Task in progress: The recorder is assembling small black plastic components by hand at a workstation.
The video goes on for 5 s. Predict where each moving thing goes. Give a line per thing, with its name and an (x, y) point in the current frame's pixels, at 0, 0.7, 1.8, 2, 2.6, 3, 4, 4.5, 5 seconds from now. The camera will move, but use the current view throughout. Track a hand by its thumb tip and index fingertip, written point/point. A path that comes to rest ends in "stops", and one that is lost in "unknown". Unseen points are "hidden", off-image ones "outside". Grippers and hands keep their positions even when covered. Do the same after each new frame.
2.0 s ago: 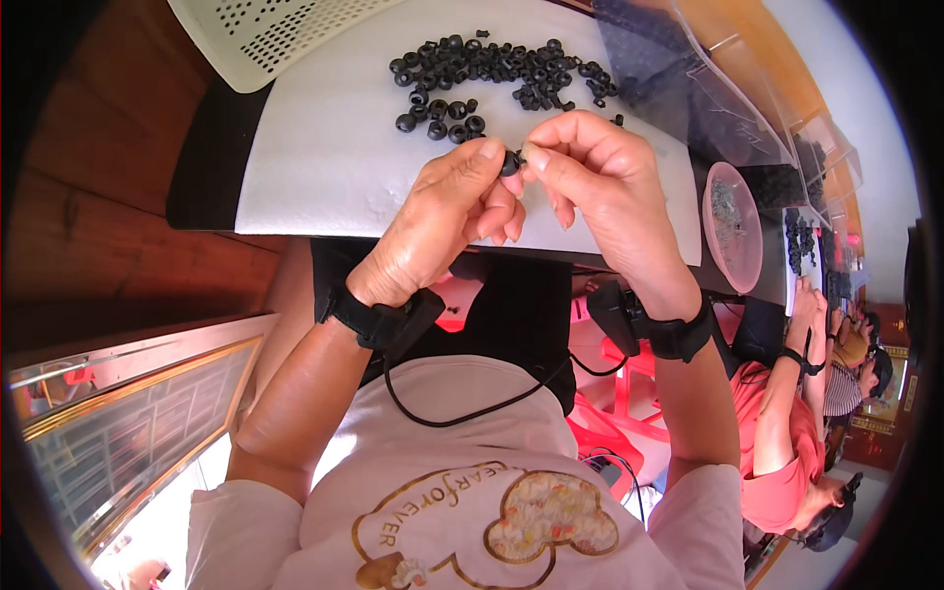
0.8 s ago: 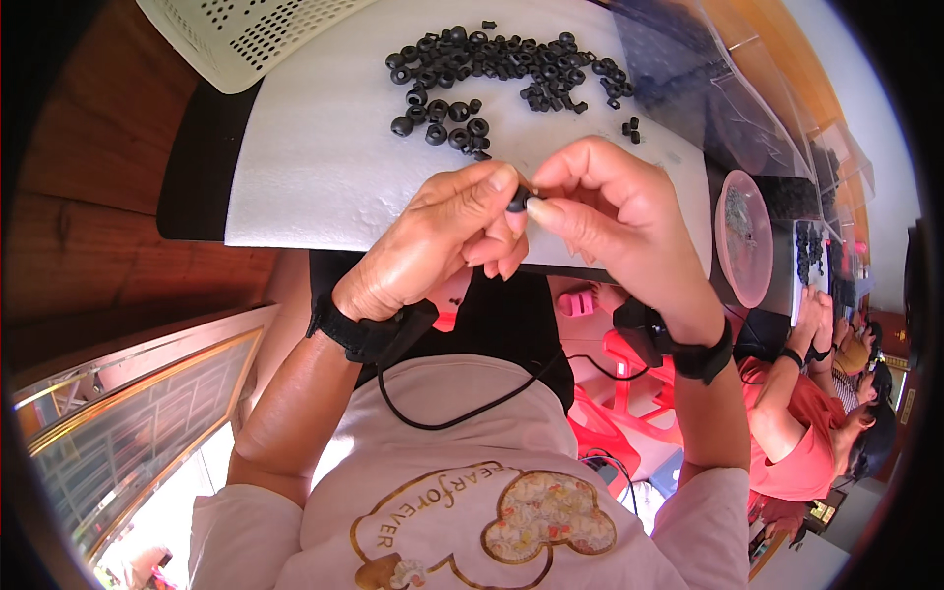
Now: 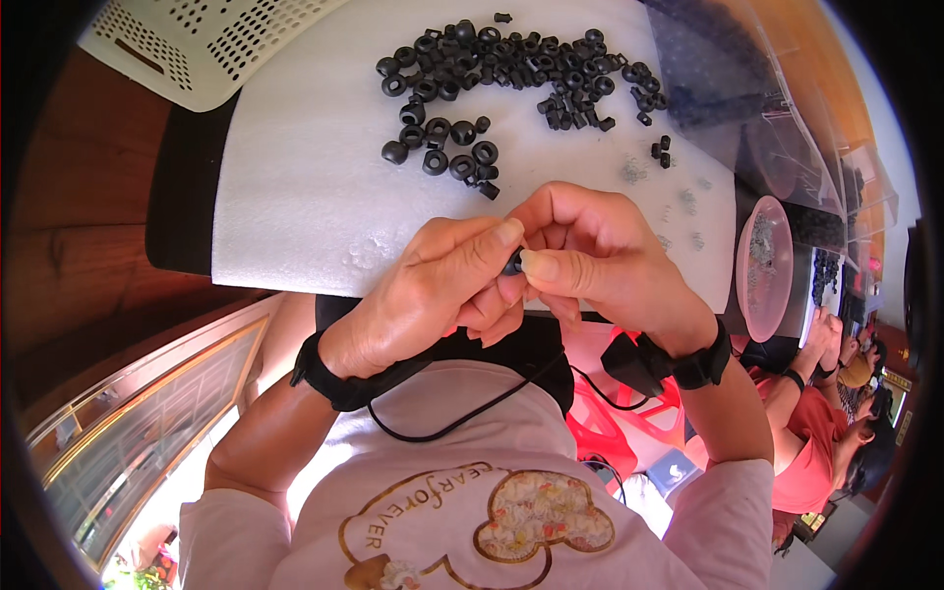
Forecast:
black plastic ball housing: (513, 263) (523, 236) (508, 238) (507, 241) (503, 239) (499, 243) (508, 254) (499, 255) (510, 264)
small black plastic plunger: hidden hidden hidden hidden (510, 119) (533, 135) (538, 254) (540, 254) (541, 271)
left hand: (506, 213)/(515, 286) (506, 192)/(521, 268) (482, 199)/(516, 261) (482, 201)/(516, 265) (475, 201)/(513, 264) (475, 202)/(512, 266) (479, 210)/(516, 272) (467, 211)/(510, 270) (484, 219)/(510, 284)
right hand: (531, 256)/(512, 251) (551, 246)/(560, 246) (599, 129)/(582, 116) (587, 126)/(571, 114) (532, 130)/(529, 121) (542, 144)/(547, 135) (561, 274)/(555, 260) (559, 266)/(556, 245) (562, 276)/(559, 263)

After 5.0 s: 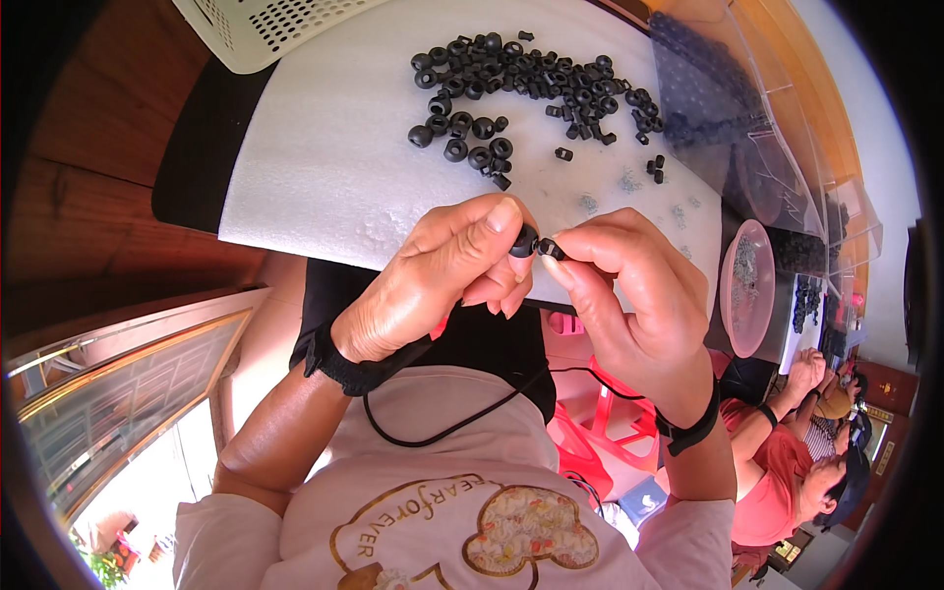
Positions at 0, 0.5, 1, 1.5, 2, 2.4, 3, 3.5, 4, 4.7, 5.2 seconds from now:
black plastic ball housing: (522, 242) (527, 250) (527, 276) (520, 251) (521, 243) (522, 238) (517, 218) (515, 220) (520, 225) (522, 229) (521, 261)
small black plastic plunger: (550, 249) (546, 258) (540, 288) hidden hidden hidden (547, 217) (552, 211) (543, 238) (542, 237) hidden
left hand: (506, 193)/(517, 266) (514, 202)/(532, 266) (529, 234)/(528, 291) (521, 198)/(514, 283) (518, 193)/(499, 285) (514, 183)/(499, 278) (495, 175)/(533, 235) (493, 173)/(525, 243) (496, 180)/(532, 237) (504, 188)/(536, 236) (518, 209)/(529, 273)
right hand: (569, 258)/(569, 240) (555, 267)/(566, 247) (547, 300)/(534, 233) (529, 254)/(520, 243) (524, 244)/(518, 238) (530, 244)/(522, 235) (559, 229)/(560, 226) (559, 227)/(560, 216) (556, 249)/(561, 238) (550, 247)/(555, 241) (541, 263)/(520, 248)

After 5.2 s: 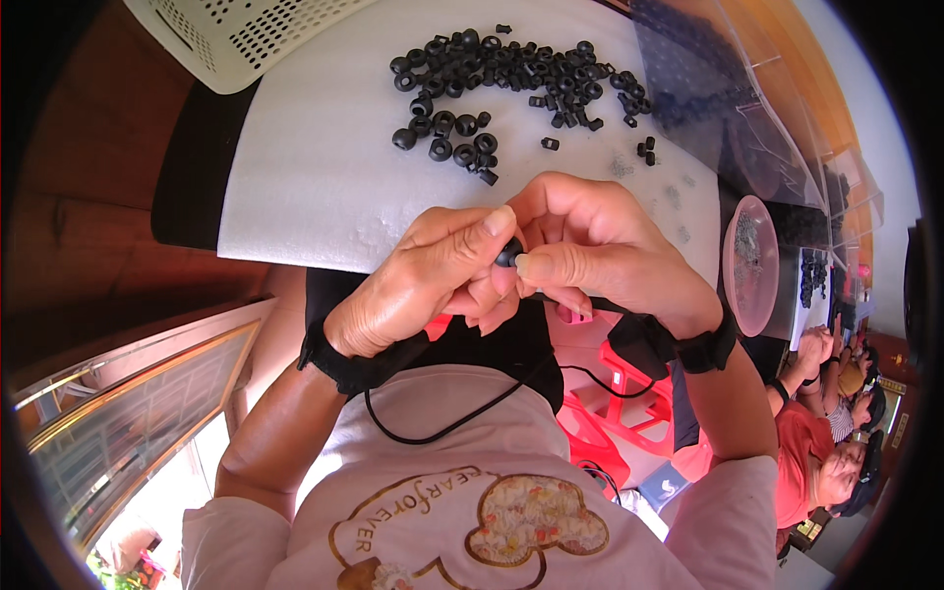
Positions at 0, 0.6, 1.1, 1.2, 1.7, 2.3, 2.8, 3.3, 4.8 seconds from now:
black plastic ball housing: (509, 254) (502, 227) (532, 249) (569, 251) hidden hidden hidden hidden hidden
black plastic ball housing: hidden hidden hidden hidden hidden hidden (554, 153) (506, 205) (514, 209)
left hand: (501, 202)/(520, 265) (494, 182)/(500, 268) (498, 200)/(503, 277) (504, 209)/(504, 281) (515, 206)/(512, 264) (515, 205)/(513, 263) (497, 181)/(527, 230) (489, 173)/(513, 224) (502, 186)/(516, 215)
right hand: (527, 254)/(508, 241) (503, 229)/(493, 228) (544, 274)/(544, 239) (586, 274)/(583, 243) (775, 78)/(775, 71) (628, 105)/(623, 96) (566, 168)/(575, 158) (534, 202)/(521, 210) (602, 209)/(589, 180)

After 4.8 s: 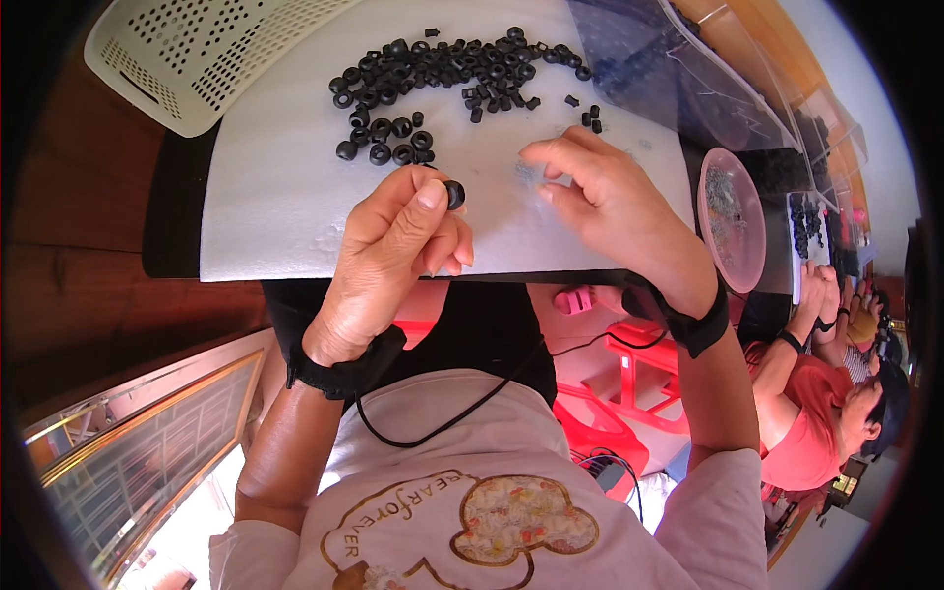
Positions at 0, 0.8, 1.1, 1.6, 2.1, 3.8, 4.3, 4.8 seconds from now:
black plastic ball housing: (451, 195) hidden hidden hidden hidden hidden (437, 209) (437, 209)
tangle of small metal springs: (527, 173) (505, 178) (452, 192) (446, 191) (493, 147) (508, 126) hidden hidden
left hand: (432, 175)/(458, 202) (443, 172)/(463, 170) (442, 171)/(460, 208) (462, 207)/(468, 199) (498, 159)/(495, 176) (512, 122)/(514, 145) (490, 124)/(486, 151) (490, 113)/(482, 130)
right hand: (554, 184)/(535, 158) (520, 181)/(526, 174) (477, 202)/(485, 190) (464, 175)/(481, 223) (492, 115)/(500, 172) (501, 103)/(522, 145) (540, 136)/(555, 153) (547, 145)/(540, 138)

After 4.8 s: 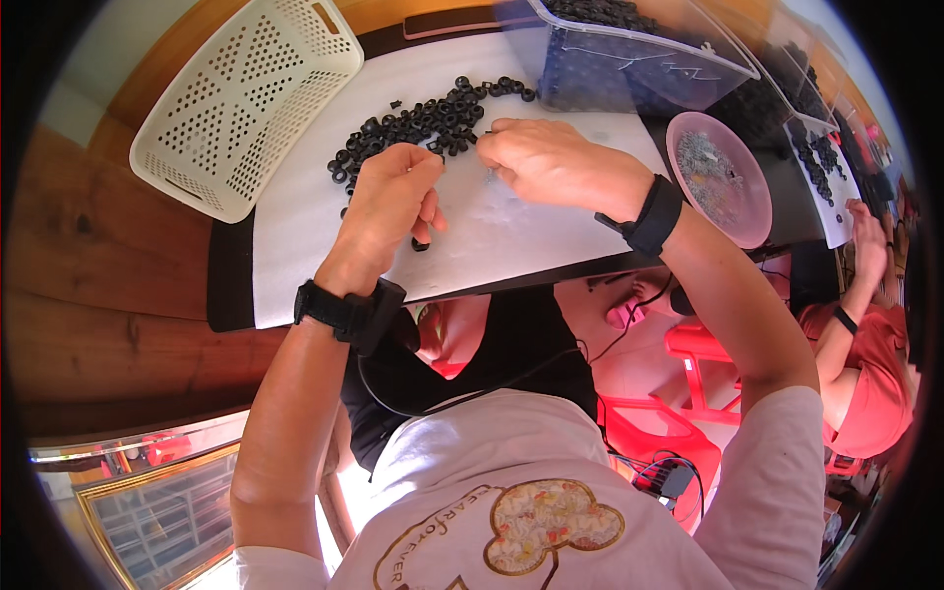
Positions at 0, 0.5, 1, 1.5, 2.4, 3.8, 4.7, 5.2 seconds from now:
tangle of small metal springs: hidden hidden hidden hidden hidden hidden (516, 151) (494, 149)
left hand: (441, 159)/(444, 174) (452, 163)/(453, 179) (458, 146)/(461, 167) (451, 152)/(454, 167) (441, 160)/(439, 172) (468, 200)/(454, 199) (471, 158)/(471, 179) (488, 133)/(493, 161)
right hand: (509, 168)/(502, 165) (496, 169)/(492, 166) (475, 156)/(478, 149) (466, 162)/(477, 175) (486, 185)/(502, 173) (506, 179)/(516, 181) (535, 148)/(535, 146) (515, 146)/(510, 148)

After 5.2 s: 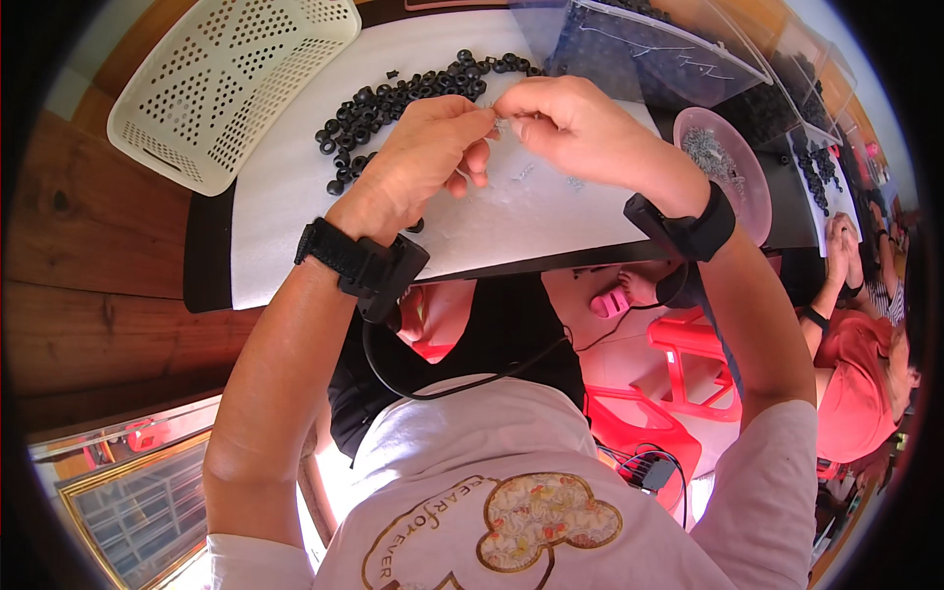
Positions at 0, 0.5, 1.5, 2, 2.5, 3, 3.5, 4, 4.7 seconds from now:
left hand: (494, 108)/(497, 139) (498, 118)/(503, 142) (491, 108)/(491, 137) (499, 116)/(498, 146) (494, 113)/(491, 144) (500, 119)/(503, 146) (492, 123)/(494, 150) (492, 124)/(494, 151) (477, 130)/(482, 155)
right hand: (522, 124)/(516, 126) (494, 99)/(510, 129) (492, 107)/(524, 140) (504, 108)/(533, 142) (507, 109)/(530, 142) (506, 105)/(525, 143) (519, 120)/(526, 140) (525, 120)/(531, 120) (513, 122)/(536, 139)

